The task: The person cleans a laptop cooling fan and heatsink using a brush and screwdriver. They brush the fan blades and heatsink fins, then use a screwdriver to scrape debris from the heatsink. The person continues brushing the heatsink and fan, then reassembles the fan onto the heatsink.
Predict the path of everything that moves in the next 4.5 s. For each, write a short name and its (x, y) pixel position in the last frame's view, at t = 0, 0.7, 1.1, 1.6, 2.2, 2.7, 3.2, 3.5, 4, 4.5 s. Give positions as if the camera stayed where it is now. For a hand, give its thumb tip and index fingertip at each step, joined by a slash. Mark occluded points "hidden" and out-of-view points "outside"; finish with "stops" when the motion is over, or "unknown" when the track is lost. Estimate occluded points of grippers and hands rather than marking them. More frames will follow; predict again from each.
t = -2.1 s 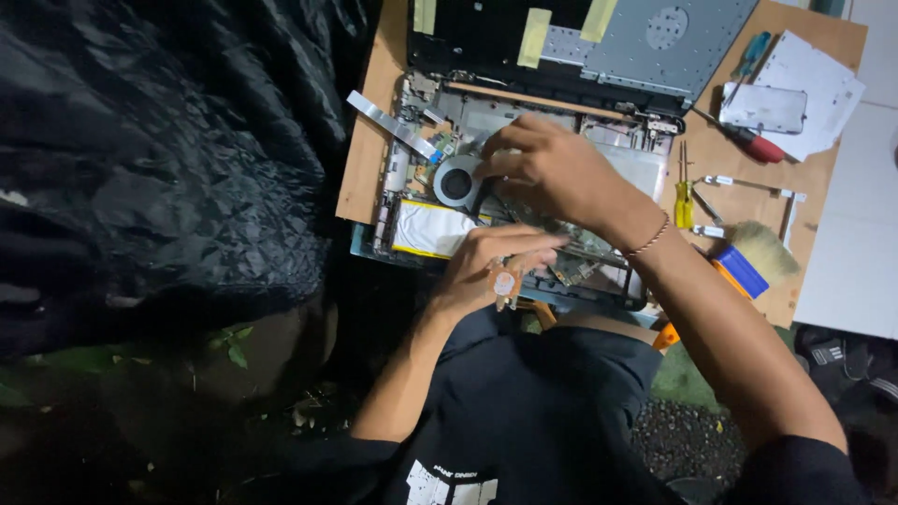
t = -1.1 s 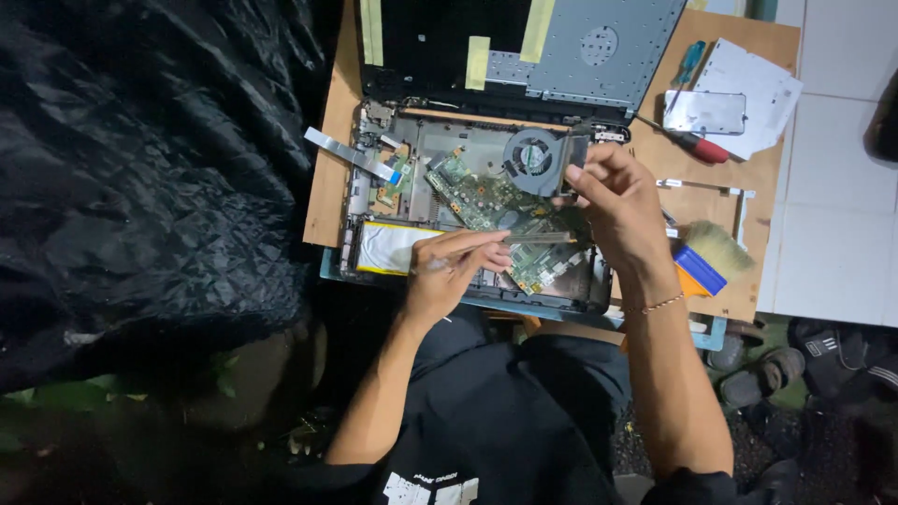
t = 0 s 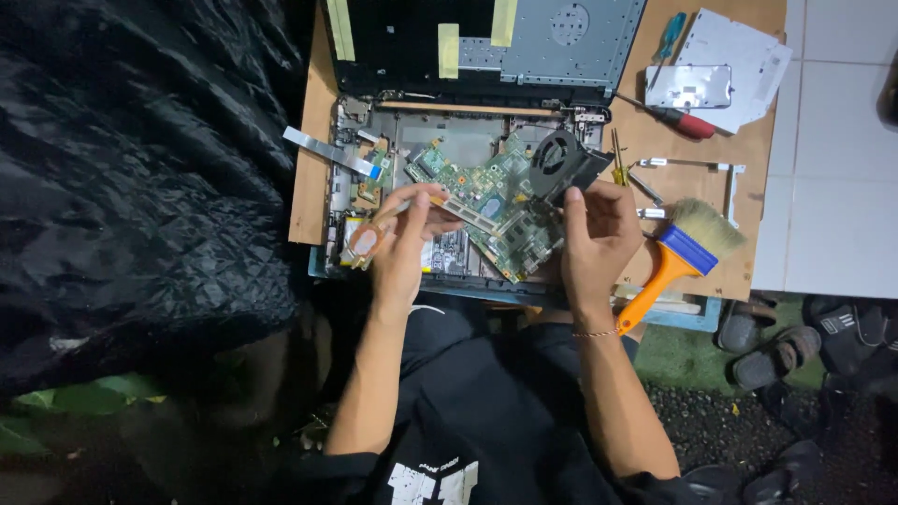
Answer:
laptop cooling fan: (561, 164) (571, 160) (572, 163) (574, 164) (569, 165) (567, 165) (551, 177) (527, 198) (506, 208) (496, 217)
copper heatsink with heat pipe: (415, 201) (375, 164) (378, 155) (383, 138) (420, 153) (410, 151) (414, 167) stops
small thin screwdriver: (645, 231) (645, 231) (645, 231) (645, 231) (645, 231) (645, 231) (645, 231) (645, 231) (645, 231) (612, 228)
left hand: (418, 196)/(436, 187) (400, 165)/(397, 155) (401, 160)/(396, 164) (397, 141)/(397, 141) (424, 168)/(425, 167) (410, 161)/(417, 167) (506, 178)/(486, 123) (529, 220)/(518, 163) (518, 225)/(504, 185) (509, 230)/(502, 180)
right hand: (572, 192)/(579, 187) (580, 193)/(587, 189) (580, 194)/(587, 190) (579, 198)/(585, 194) (578, 199)/(586, 191) (580, 200)/(586, 192) (580, 203)/(582, 196) (567, 206)/(562, 203) (679, 183)/(680, 179) (626, 234)/(624, 230)

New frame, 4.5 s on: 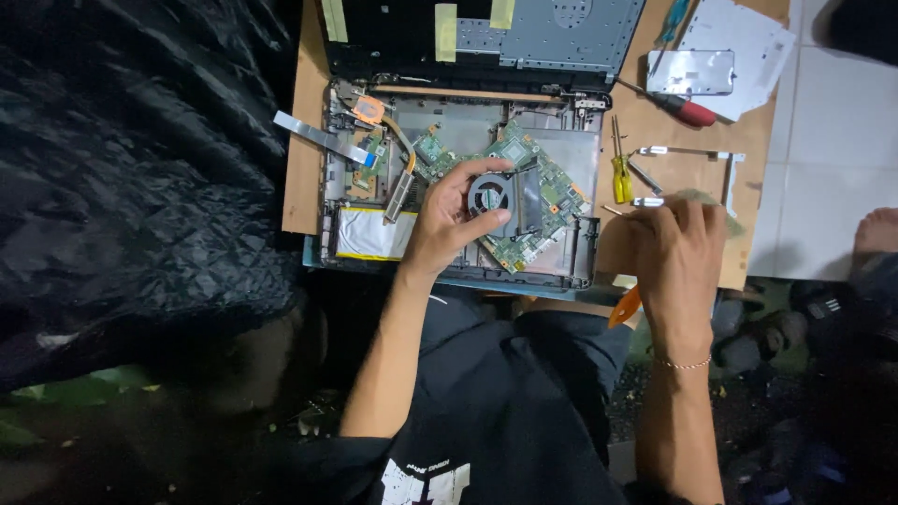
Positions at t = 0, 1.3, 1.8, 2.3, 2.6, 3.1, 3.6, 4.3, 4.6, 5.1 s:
small thin screwdriver: (620, 215) (587, 232) (591, 235) (577, 248) (582, 247) (577, 241) (574, 240) (577, 226) (586, 218) (562, 223)
left hand: (514, 218)/(507, 164) (517, 230)/(515, 187) (517, 230)/(517, 188) (514, 229)/(514, 187) (512, 229)/(512, 187) (512, 230)/(513, 188) (511, 231)/(513, 189) (513, 230)/(517, 189) stops
right hand: (635, 222)/(633, 217) (565, 233)/(565, 232) (573, 238)/(570, 239) (564, 252)/(562, 253) (570, 246)/(564, 247) (570, 239)/(567, 242) (569, 240)/(565, 242) (575, 229)/(570, 228) (583, 227)/(578, 216) (549, 221)/(548, 217)

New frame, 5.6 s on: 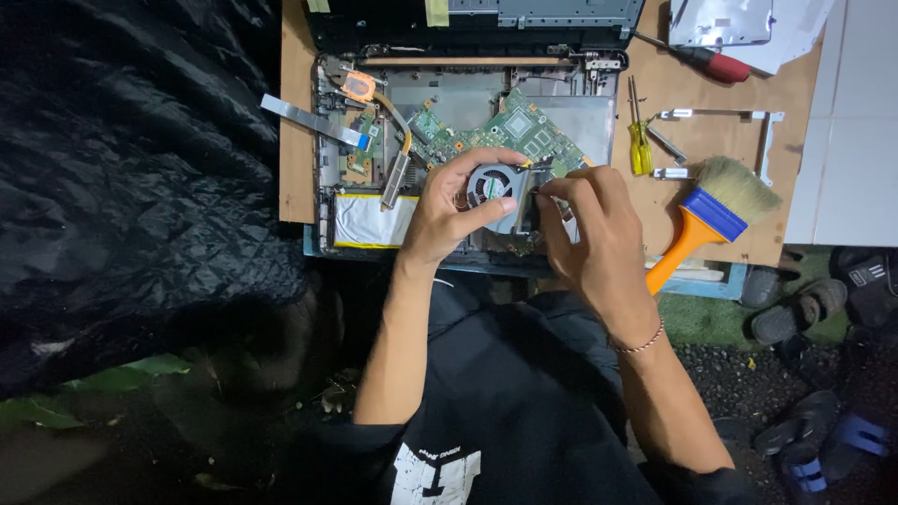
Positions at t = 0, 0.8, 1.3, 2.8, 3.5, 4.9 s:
laptop cooling fan: (500, 196) (505, 199) (502, 198) (504, 196) (502, 199) (506, 218)
small thin screwdriver: (547, 195) (551, 195) (654, 186) (814, 280) (584, 213) (558, 244)
left hand: (515, 209)/(518, 162) (522, 212)/(525, 163) (517, 213)/(519, 167) (507, 210)/(518, 164) (505, 223)/(492, 188) (507, 229)/(492, 220)
right hand: (544, 192)/(540, 187) (544, 193)/(552, 189) (660, 197)/(652, 198) (836, 284)/(816, 313) (602, 266)/(587, 212) (568, 249)/(559, 244)

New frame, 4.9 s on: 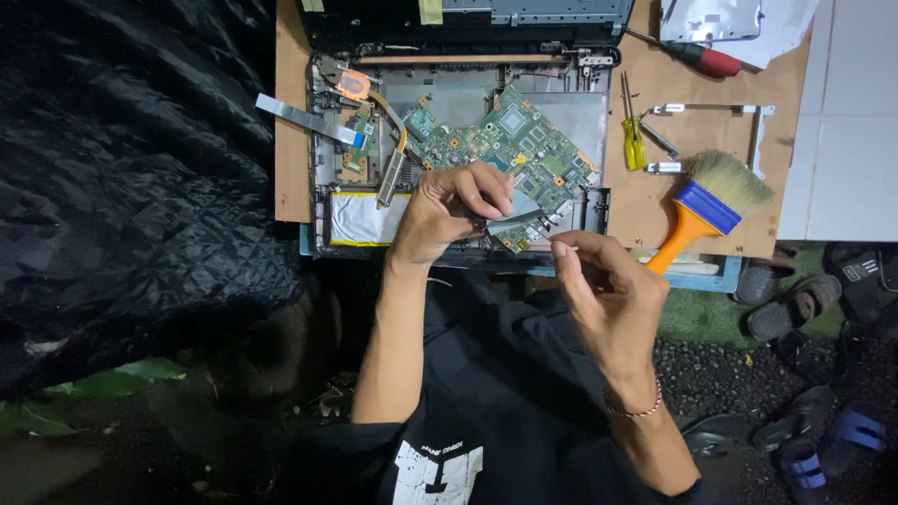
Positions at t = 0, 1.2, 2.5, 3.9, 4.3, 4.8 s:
small thin screwdriver: (553, 240) (549, 244) (537, 251) (564, 264) (688, 279) (793, 293)
left hand: (503, 227)/(489, 218) (503, 227)/(489, 221) (503, 232)/(488, 219) (505, 238)/(492, 227) (490, 241)/(485, 229) (498, 225)/(479, 196)
right hand: (563, 245)/(554, 240) (559, 251)/(553, 243) (539, 258)/(538, 251) (570, 261)/(572, 257) (812, 286)/(774, 293) (760, 299)/(786, 295)

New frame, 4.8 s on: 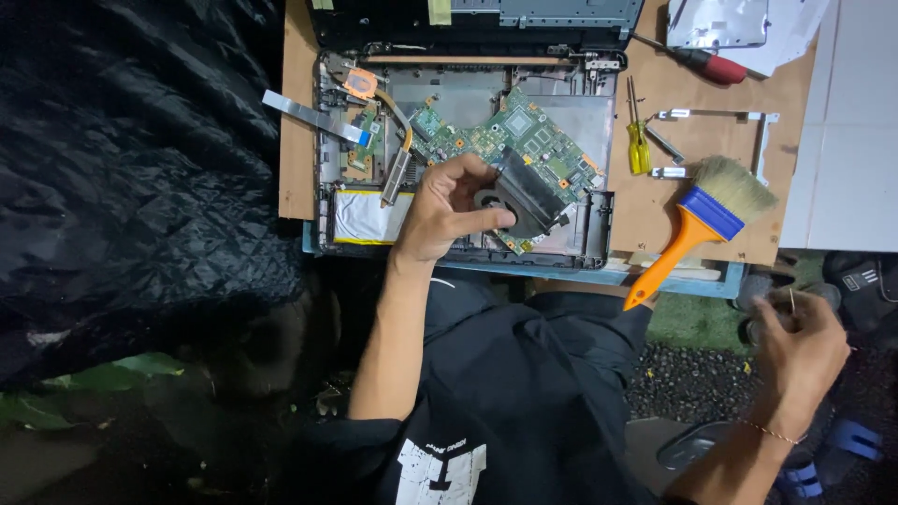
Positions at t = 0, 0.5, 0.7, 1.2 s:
small thin screwdriver: (791, 300) (791, 272) (669, 237) (593, 238)
left hand: (507, 225)/(489, 195) (508, 224)/(496, 190) (510, 224)/(496, 191) (515, 228)/(508, 192)
right hand: (758, 306)/(784, 302) (817, 269)/(798, 261) (676, 258)/(656, 226) (605, 248)/(602, 234)

